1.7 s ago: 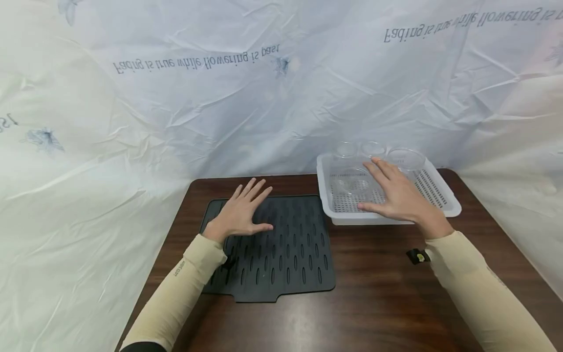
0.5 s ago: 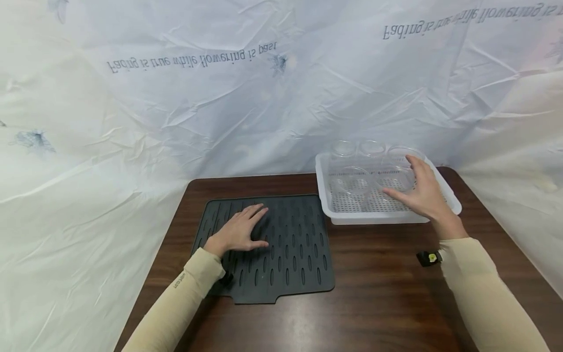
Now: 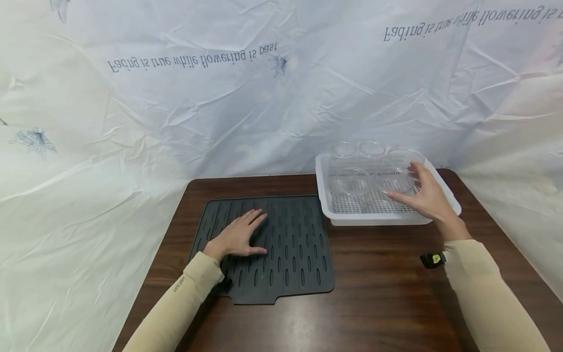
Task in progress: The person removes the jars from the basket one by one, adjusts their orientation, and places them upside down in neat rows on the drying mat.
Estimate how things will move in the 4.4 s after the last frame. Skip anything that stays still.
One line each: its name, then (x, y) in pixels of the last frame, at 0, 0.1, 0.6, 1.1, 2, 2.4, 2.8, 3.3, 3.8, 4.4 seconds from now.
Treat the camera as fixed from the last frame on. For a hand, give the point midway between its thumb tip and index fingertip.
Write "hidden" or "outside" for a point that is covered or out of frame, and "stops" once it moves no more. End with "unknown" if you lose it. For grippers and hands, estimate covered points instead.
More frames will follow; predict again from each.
clear plastic jar: (391, 184) (391, 184) (391, 184) (391, 184) (393, 183) (395, 182) (397, 179) (399, 175) (400, 173) (396, 169)
right hand: (406, 177) (406, 179) (402, 182) (399, 186) (403, 184) (403, 182) (403, 180) (405, 172) (405, 168) (396, 162)

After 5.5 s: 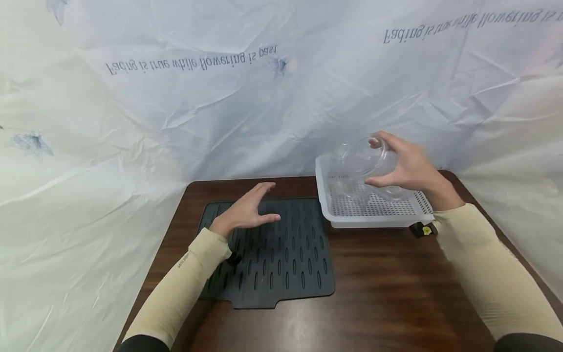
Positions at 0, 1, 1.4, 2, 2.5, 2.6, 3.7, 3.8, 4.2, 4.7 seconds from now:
clear plastic jar: (380, 167) (355, 171) (339, 175) (325, 181) (320, 183) (320, 182) (318, 179) (318, 178) (318, 177) (314, 173)
left hand: (280, 199) (286, 183) (291, 175) (297, 174) (299, 178) (299, 178) (291, 172) (290, 171) (289, 169) (284, 167)
right hand: (372, 159) (344, 166) (327, 172) (310, 183) (302, 186) (302, 186) (305, 161) (309, 154) (334, 133) (355, 139)

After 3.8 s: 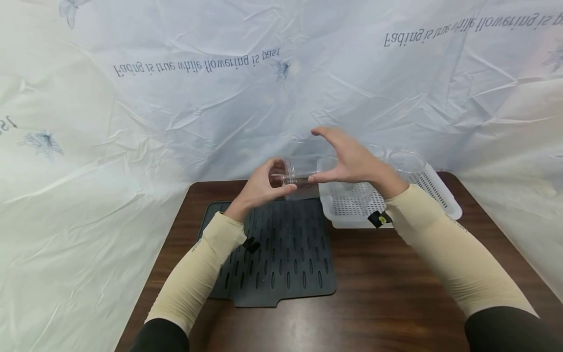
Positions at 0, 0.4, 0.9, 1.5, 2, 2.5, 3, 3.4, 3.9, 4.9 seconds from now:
clear plastic jar: (319, 178) (319, 177) (316, 173) (316, 173) (316, 174) (317, 172) (318, 163) (318, 163) (316, 163) (309, 172)
left hand: (293, 171) (291, 169) (286, 166) (286, 166) (287, 167) (287, 166) (278, 165) (269, 175) (261, 192) (260, 224)
right hand: (311, 154) (336, 134) (356, 139) (348, 158) (340, 165) (340, 163) (343, 151) (346, 143) (339, 144) (318, 154)

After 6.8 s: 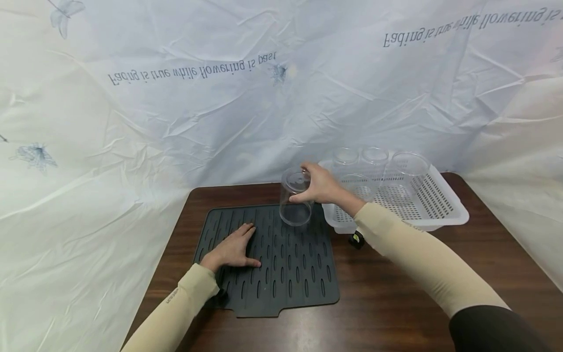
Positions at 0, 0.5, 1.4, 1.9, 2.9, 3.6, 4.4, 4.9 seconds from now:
right hand: (296, 182) (297, 185) (300, 185) (300, 186) (299, 186) (304, 176) (327, 165) (339, 165)

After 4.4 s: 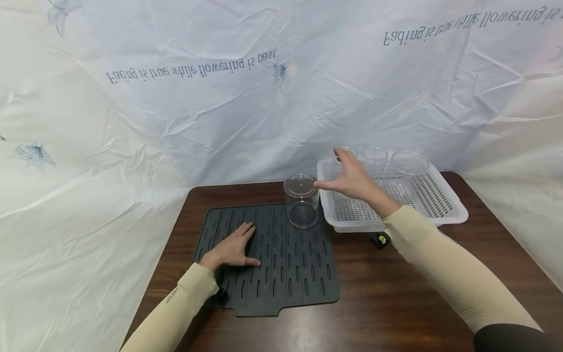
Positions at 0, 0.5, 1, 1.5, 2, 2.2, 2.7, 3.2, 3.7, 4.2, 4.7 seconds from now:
right hand: (327, 165) (339, 164) (350, 169) (359, 175) (364, 185) (366, 188) (368, 190) (364, 191) stops

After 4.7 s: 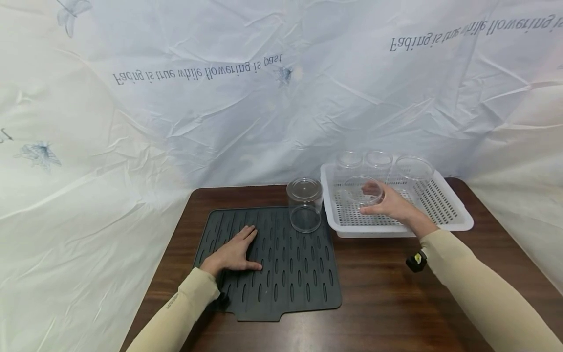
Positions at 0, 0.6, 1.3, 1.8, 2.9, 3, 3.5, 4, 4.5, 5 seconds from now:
clear plastic jar: (360, 193) (363, 190) (364, 188) (364, 188) (363, 188) (363, 188) (363, 187) (360, 186) (356, 183) (352, 182)
right hand: (365, 198) (369, 191) (370, 190) (367, 192) (364, 186) (364, 186) (362, 185) (359, 182) (353, 180) (348, 179)

